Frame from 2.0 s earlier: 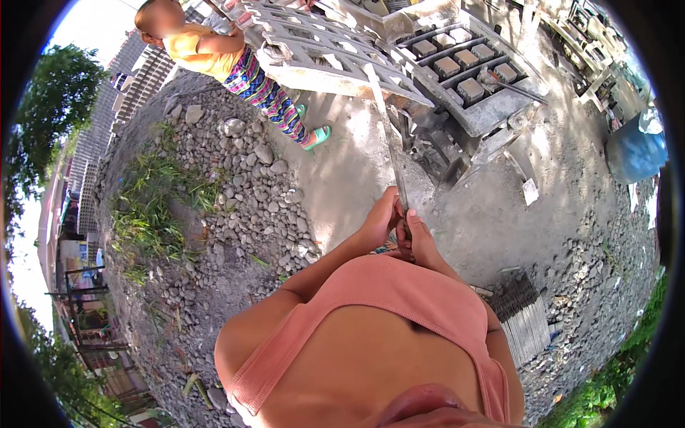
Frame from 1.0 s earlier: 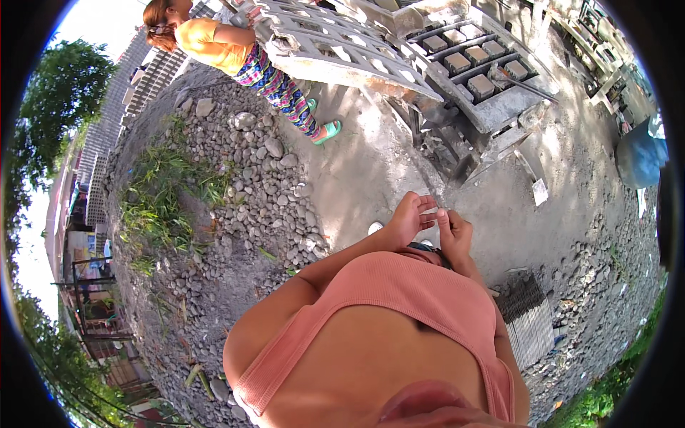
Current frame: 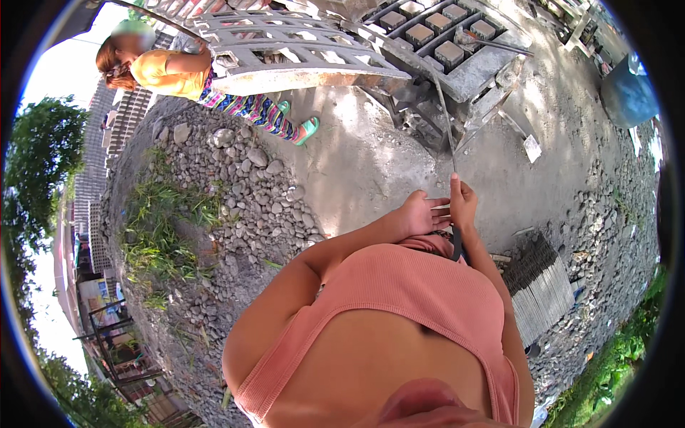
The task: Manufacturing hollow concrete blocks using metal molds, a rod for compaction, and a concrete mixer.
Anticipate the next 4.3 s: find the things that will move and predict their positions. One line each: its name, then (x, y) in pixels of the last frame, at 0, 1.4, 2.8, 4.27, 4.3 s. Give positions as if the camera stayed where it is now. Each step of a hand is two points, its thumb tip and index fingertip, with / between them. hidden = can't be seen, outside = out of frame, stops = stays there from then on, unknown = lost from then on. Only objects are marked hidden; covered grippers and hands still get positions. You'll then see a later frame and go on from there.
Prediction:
long flat metal bar: (447, 131) (419, 131) (394, 144) (408, 147) (409, 151)
left hand: (428, 190)/(450, 199) (412, 187)/(432, 204) (402, 132)/(392, 155) (414, 133)/(405, 148) (413, 136)/(404, 151)
right hand: (453, 180)/(450, 195) (435, 198)/(427, 219) (427, 209)/(423, 226) (433, 201)/(430, 222) (432, 203)/(429, 225)

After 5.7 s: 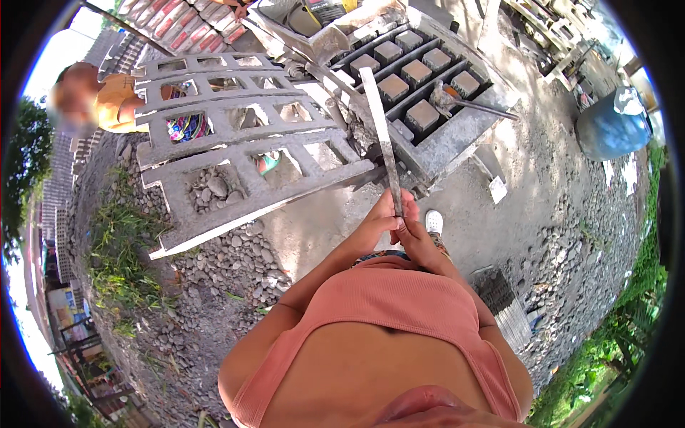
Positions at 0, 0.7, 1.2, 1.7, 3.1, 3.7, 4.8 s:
long flat metal bar: (384, 141) (389, 92) (291, 87) (258, 75) (263, 78) (260, 67) (299, 87)
left hand: (401, 220)/(408, 198) (452, 141)/(445, 140) (351, 100)/(312, 96) (334, 98)/(293, 93) (365, 113)/(322, 101) (359, 114)/(318, 95) (365, 116)/(333, 101)
right hand: (396, 219)/(388, 230) (451, 158)/(447, 184) (342, 117)/(335, 126) (295, 94)/(302, 105) (325, 102)/(316, 111) (318, 99)/(307, 102) (331, 110)/(326, 119)

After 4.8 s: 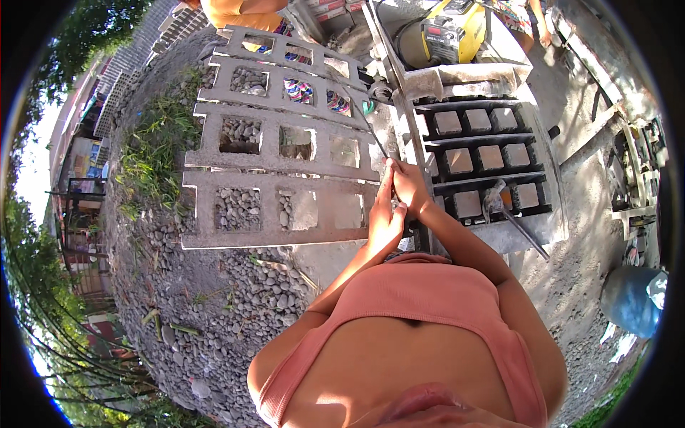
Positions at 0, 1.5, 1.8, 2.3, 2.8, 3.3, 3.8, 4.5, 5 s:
long flat metal bar: (370, 128) (354, 100) (356, 110) (353, 94) (362, 92) (349, 106) (333, 106) (336, 90) (333, 67)
left hand: (404, 200)/(390, 164) (393, 186)/(390, 150) (393, 199)/(387, 157) (382, 176)/(392, 144) (372, 164)/(386, 138) (364, 191)/(379, 150) (352, 171)/(365, 134) (356, 131)/(376, 103) (353, 111)/(361, 89)
right hand: (389, 162)/(382, 165) (390, 140)/(375, 117) (389, 149)/(373, 127) (384, 135)/(369, 107) (379, 133)/(367, 103) (384, 142)/(367, 118) (368, 144)/(347, 113) (372, 113)/(346, 94) (356, 98)/(338, 79)

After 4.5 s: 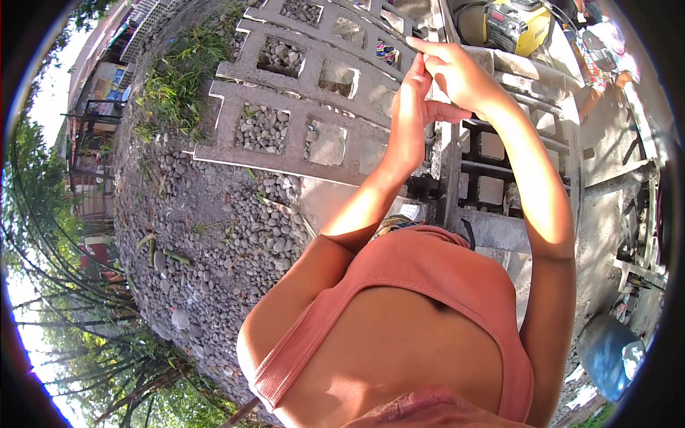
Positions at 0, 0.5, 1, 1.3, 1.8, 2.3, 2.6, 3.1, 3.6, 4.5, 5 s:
long flat metal bar: (398, 36) (399, 15) (396, 16) (395, 17) (409, 59) (409, 54) (394, 48) (396, 53) (384, 43) (395, 67) (441, 60)
left hand: (415, 74)/(437, 58) (415, 56)/(423, 42) (408, 48)/(429, 39) (407, 50)/(431, 46) (409, 92)/(435, 85) (416, 87)/(430, 75) (401, 88)/(413, 72) (403, 88)/(415, 80) (407, 90)/(407, 74) (416, 114)/(413, 96) (454, 136)/(456, 114)
right hand: (429, 68)/(407, 43) (416, 49)/(401, 27) (429, 42)/(412, 28) (437, 48)/(420, 31) (442, 91)/(426, 70) (438, 81)/(420, 57) (426, 78)/(406, 55) (422, 83)/(409, 59) (414, 71)/(397, 50) (420, 97)/(409, 76) (463, 117)/(456, 94)

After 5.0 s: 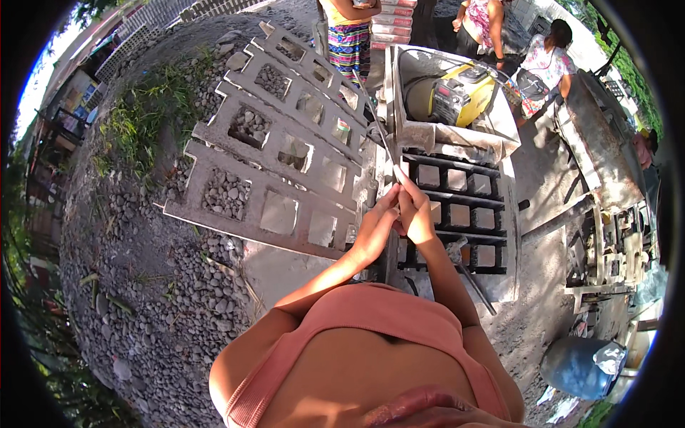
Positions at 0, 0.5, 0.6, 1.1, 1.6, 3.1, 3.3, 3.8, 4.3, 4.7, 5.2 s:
long flat metal bar: (384, 139) (381, 170) (384, 170) (385, 162) (386, 165) (386, 145) (386, 156) (397, 218) (405, 281) (435, 345) (452, 346)
left hand: (392, 209)/(394, 188) (396, 224)/(393, 210) (395, 224)/(395, 207) (389, 208)/(397, 199) (389, 209)/(401, 204) (370, 203)/(380, 200) (360, 208)/(375, 196) (401, 235)/(406, 232) (427, 289)/(408, 291) (446, 333)/(425, 333) (465, 328)/(440, 335)
right hand: (401, 191)/(395, 170) (396, 208)/(392, 190) (398, 207)/(395, 188) (399, 197)/(392, 179) (400, 200)/(392, 182) (387, 175)/(384, 158) (393, 189)/(388, 173) (412, 270)/(410, 248) (450, 320)/(451, 304) (457, 421)/(458, 414) (487, 389)/(468, 388)

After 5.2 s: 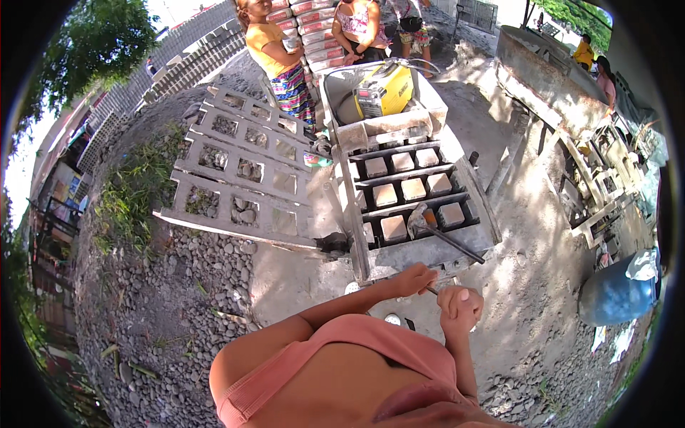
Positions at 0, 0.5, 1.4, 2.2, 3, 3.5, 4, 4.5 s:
long flat metal bar: (426, 286) (411, 278) (417, 288) (388, 285) hidden hidden (366, 217) (317, 233)
left hand: (441, 272)/(421, 289) (422, 265)/(411, 283) (431, 269)/(422, 285) (416, 265)/(408, 283) (387, 257)/(382, 271) (401, 230)/(415, 244) (359, 191)/(347, 203) (337, 210)/(323, 221)
right hand: (469, 305)/(456, 319) (421, 286)/(421, 301) (440, 306)/(435, 316) (381, 297)/(393, 313) (317, 288)/(344, 295) (432, 217)/(440, 243) (453, 233)/(421, 222) (380, 232)/(364, 222)

